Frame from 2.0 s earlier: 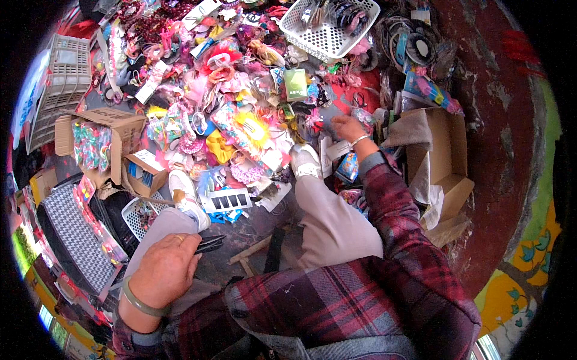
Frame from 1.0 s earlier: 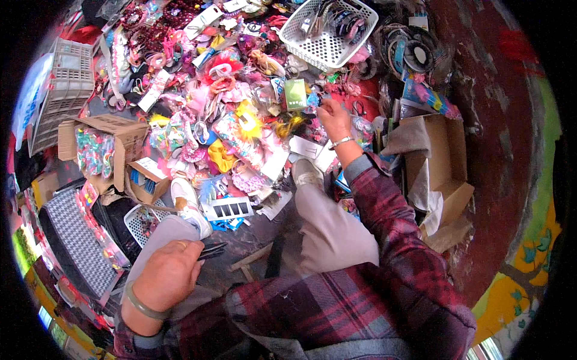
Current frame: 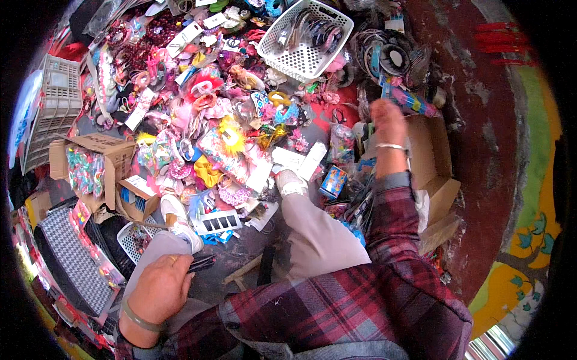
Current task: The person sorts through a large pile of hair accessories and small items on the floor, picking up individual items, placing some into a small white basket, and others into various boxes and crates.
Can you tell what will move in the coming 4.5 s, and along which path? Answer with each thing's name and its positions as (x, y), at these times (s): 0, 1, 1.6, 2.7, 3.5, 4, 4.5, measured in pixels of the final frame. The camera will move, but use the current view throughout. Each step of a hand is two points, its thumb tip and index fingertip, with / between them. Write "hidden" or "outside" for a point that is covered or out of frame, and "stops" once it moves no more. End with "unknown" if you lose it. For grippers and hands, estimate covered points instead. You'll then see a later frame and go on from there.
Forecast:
gray headband: hidden (344, 121) (344, 121) (355, 77) (386, 30) stops
small blue box: (334, 182) (334, 182) (334, 182) (334, 182) (304, 172) (286, 166) (465, 102)
right hand: (387, 103)/(381, 101) (288, 141)/(287, 133) (339, 139)/(342, 136) (382, 79)/(375, 73) (320, 199)/(320, 167) (292, 170)/(298, 148) (472, 101)/(460, 97)

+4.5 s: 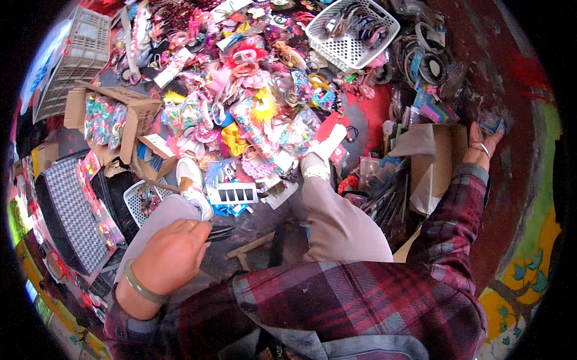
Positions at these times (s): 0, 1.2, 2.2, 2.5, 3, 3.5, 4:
clear bag of colorful hair ties: (300, 131) (358, 97) (292, 101) stops
white accessory card: (316, 139) (316, 139) (327, 136) (329, 134) (329, 134) (324, 123) (325, 132)
long white accessory card: (332, 141) (332, 141) (332, 141) (332, 141) (348, 144) (330, 125) (329, 134)
left hand: (205, 246)/(203, 236) (207, 248)/(209, 228) stops
right hand: (496, 124)/(485, 118) (367, 102)/(363, 100) (336, 134)/(333, 133) (352, 133)/(353, 132) (346, 143)/(349, 139) (329, 132)/(337, 123) (325, 138)/(335, 129)

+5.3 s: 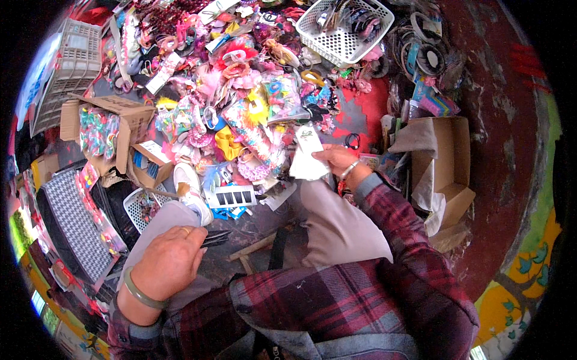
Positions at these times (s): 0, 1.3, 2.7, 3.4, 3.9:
white accessory card: (309, 144) (374, 112) stops
long white accessory card: (311, 151) (359, 132) (359, 132) (359, 132) hidden
silver hair comb: hidden hidden hidden (367, 65) (358, 28)
left hand: (201, 253)/(200, 239) (201, 252)/(202, 234) (206, 244)/(204, 232) (207, 248)/(206, 234) (208, 242)/(204, 232)
right hand: (313, 154)/(306, 152) (358, 103)/(363, 89) (337, 105)/(345, 107) (372, 69)/(368, 71) (361, 38)/(361, 39)

